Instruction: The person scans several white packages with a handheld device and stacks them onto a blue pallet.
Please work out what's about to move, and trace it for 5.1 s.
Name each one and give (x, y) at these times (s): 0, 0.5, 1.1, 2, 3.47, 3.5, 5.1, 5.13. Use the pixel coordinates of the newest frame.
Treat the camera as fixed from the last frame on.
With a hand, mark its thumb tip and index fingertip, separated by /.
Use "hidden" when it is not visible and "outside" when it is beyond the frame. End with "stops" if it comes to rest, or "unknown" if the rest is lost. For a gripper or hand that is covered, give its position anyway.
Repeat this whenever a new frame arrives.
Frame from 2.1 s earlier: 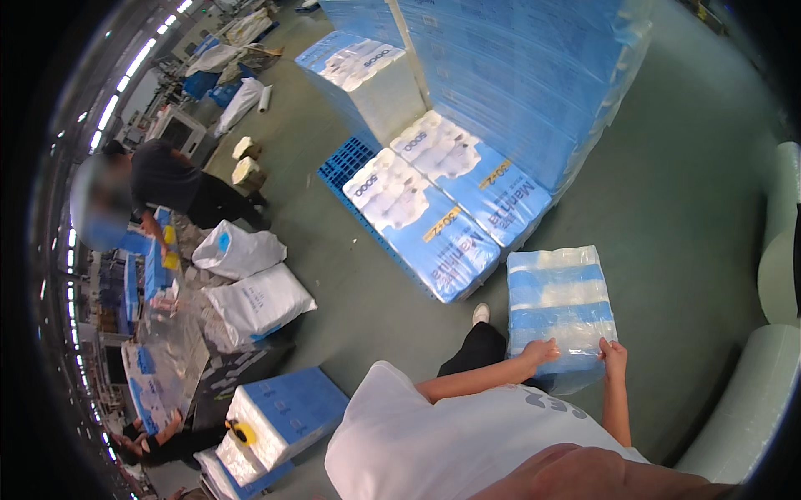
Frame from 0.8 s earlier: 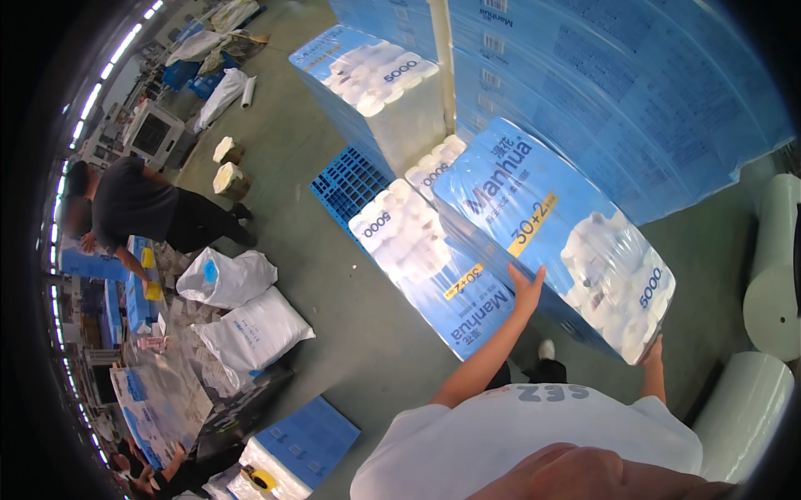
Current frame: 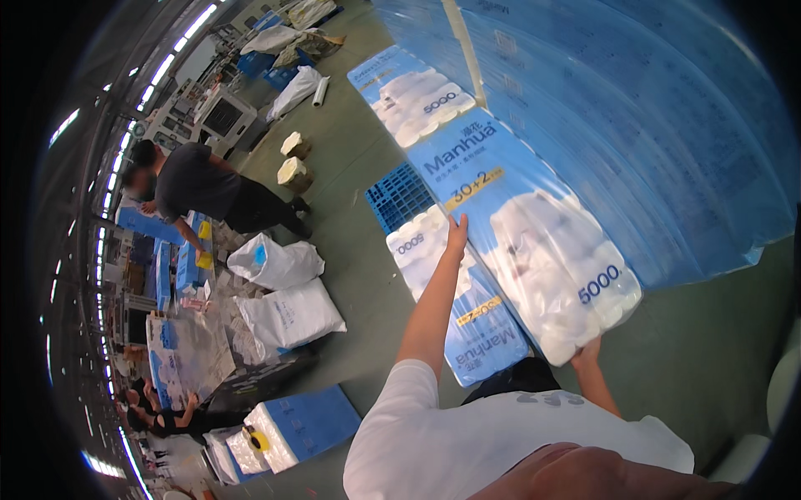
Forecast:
tissue package in clear plastic bag: (220, 456) (220, 456) (220, 456) (220, 456) (220, 456) (220, 456) (240, 454) (240, 454)
left hand: (465, 216)/(459, 213) (455, 393)/(456, 393) (450, 419)/(452, 417) (389, 466)/(393, 462) outside outside (242, 478)/(243, 477) (243, 478)/(245, 477)
right hand: (597, 323)/(582, 312) (589, 341)/(578, 346) (564, 386)/(564, 388) (482, 366)/(486, 370) (291, 486)/(294, 486) (289, 485)/(292, 485) (258, 484)/(261, 486) (258, 486)/(261, 487)

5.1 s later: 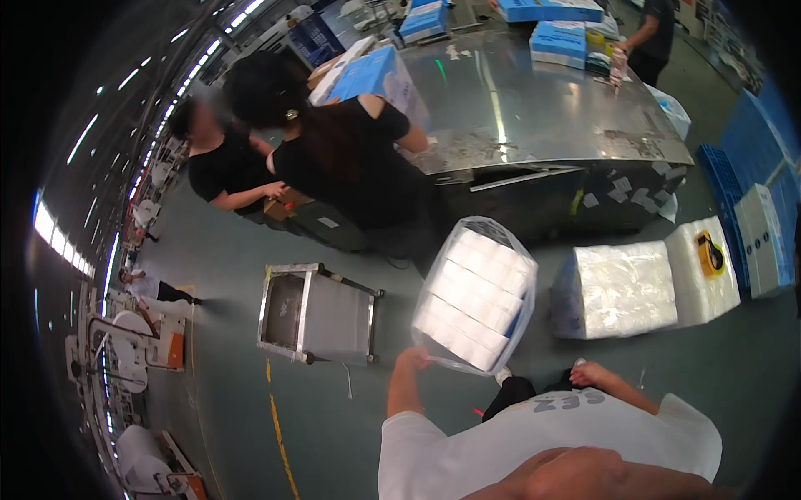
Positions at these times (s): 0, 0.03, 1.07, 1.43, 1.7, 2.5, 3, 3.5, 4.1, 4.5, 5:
tissue package in clear plastic bag: (474, 296) (474, 297) (496, 345) (504, 397) (544, 404) (680, 403) (733, 370) (769, 295) (763, 273) (764, 271) (760, 282)
left hand: (425, 348)/(425, 348) (430, 350)/(432, 350) (527, 408)/(528, 409) (553, 426)/(554, 427) (581, 428)/(584, 427) (682, 404)/(685, 403) (728, 372)/(729, 371) (748, 291)/(752, 288) (763, 247)/(767, 244) (769, 316)/(769, 322) (768, 327)/(772, 325)
right hand: (574, 367)/(572, 373) (569, 371)/(567, 377) (639, 373)/(638, 378) (667, 419)/(668, 420) (684, 405)/(685, 404) (753, 327)/(754, 327) (747, 281)/(745, 283) (758, 257)/(753, 258) (765, 244)/(760, 238) (756, 224)/(752, 229) (744, 233)/(744, 233)

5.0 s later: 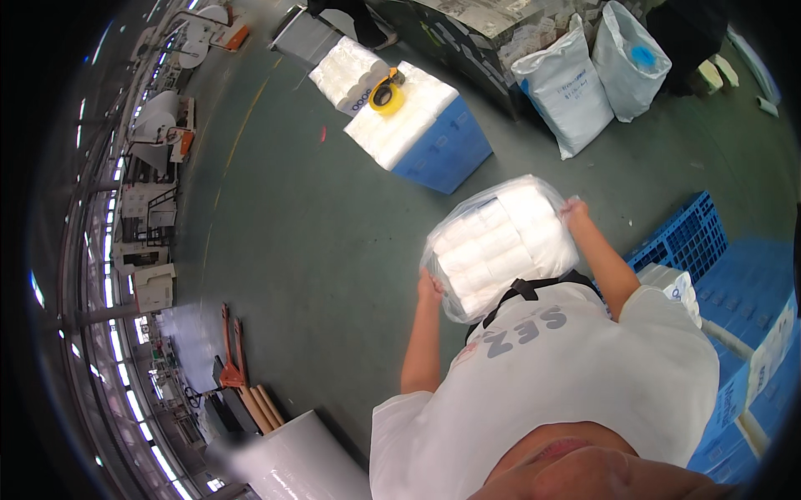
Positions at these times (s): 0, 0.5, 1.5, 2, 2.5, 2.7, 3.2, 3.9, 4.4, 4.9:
tissue package in clear plastic bag: (501, 247) (520, 223) (556, 180) stops
left hand: (422, 267)/(428, 278) (425, 256)/(430, 269) (513, 217)/(497, 205) (499, 199)/(496, 201) (569, 225)/(571, 201) (564, 212)/(565, 191) (557, 205)/(558, 186) (559, 209)/(569, 197) (556, 206)/(556, 188) (554, 207)/(556, 190)
right hand: (570, 202)/(570, 201) (607, 175)/(603, 173) (616, 172)/(613, 155) (592, 161)/(597, 151) (596, 143)/(596, 135) (575, 141)/(573, 136) (557, 162)/(553, 173) (567, 181)/(568, 195) (567, 176)/(568, 187) (636, 166)/(637, 165)

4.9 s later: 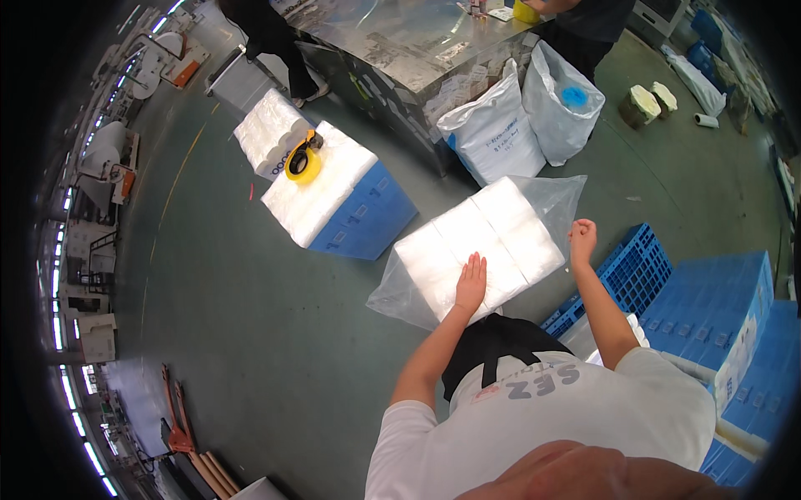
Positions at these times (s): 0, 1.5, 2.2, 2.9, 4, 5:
yellow tape dispenser: (303, 159) (312, 158) (330, 174) (505, 198) (536, 257) (561, 333)
right hand: (571, 224)/(572, 222) (290, 177)/(304, 171) (342, 187)/(338, 162) (508, 187)/(511, 174) (536, 269)/(538, 245) (555, 319)/(559, 314)

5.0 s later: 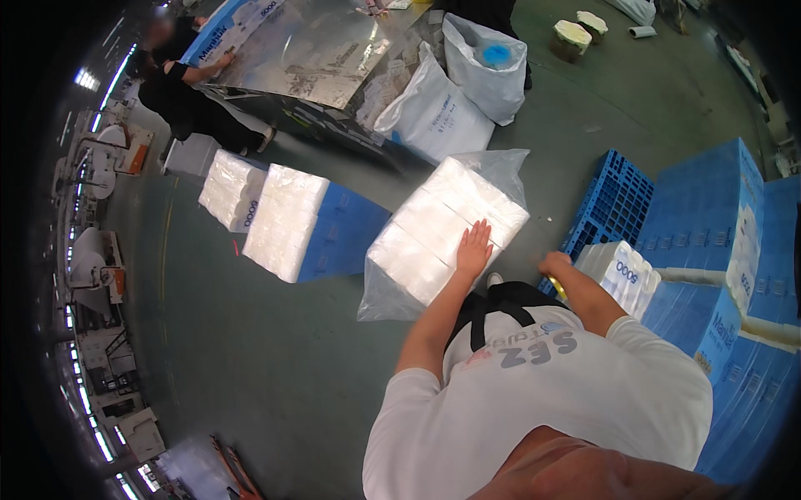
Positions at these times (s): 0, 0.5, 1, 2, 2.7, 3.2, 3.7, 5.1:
yellow tape dispenser: (554, 282) (563, 282) (533, 247) (501, 274) (495, 272) (538, 307) (533, 312) (492, 312)
left hand: (490, 244)/(490, 228) (463, 204)/(444, 188) (446, 234)/(443, 222) (458, 265)/(445, 248) (461, 255)/(450, 235) (469, 289)/(459, 264) (443, 295)/(429, 274) (430, 290)/(412, 273)
right hand: (544, 271)/(548, 265) (557, 282)/(561, 265) (534, 252)/(526, 228) (510, 288)/(502, 263) (506, 292)/(498, 267) (544, 328)/(540, 302) (517, 308)/(520, 300) (487, 319)/(491, 304)

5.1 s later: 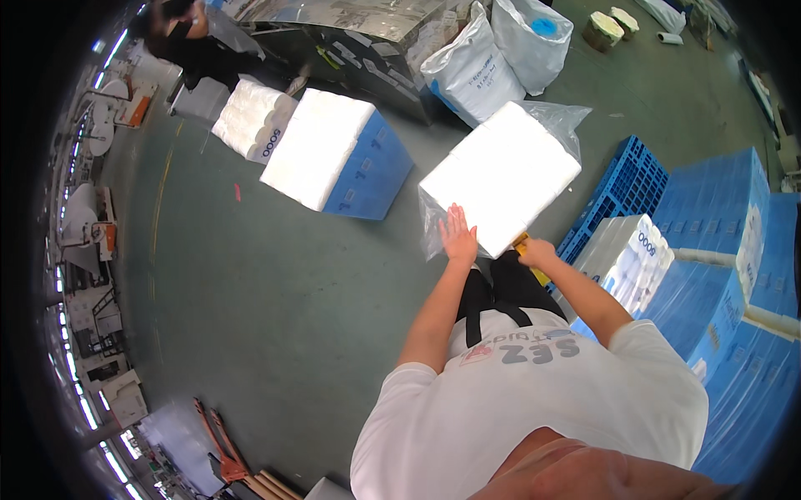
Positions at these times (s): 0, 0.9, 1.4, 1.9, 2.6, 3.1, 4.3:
tissue package in clear plastic bag: (501, 179) (508, 170) (502, 167) (502, 163) (488, 180) (503, 174) (513, 151)
yellow tape dispenser: (532, 259) (446, 191) (473, 137) (464, 177) (462, 178) (484, 159) (477, 160)
left hand: (475, 228)/(459, 209) (420, 239)/(415, 232) (502, 187)/(489, 182) (438, 201)/(425, 197) (417, 233)/(419, 231) (451, 208)/(443, 230) (536, 155)/(513, 149)
right hand: (528, 265)/(530, 251) (468, 190)/(451, 192) (499, 153)/(484, 136) (487, 177)/(475, 166) (490, 165)/(474, 151) (506, 149)/(489, 134) (466, 157)/(468, 154)

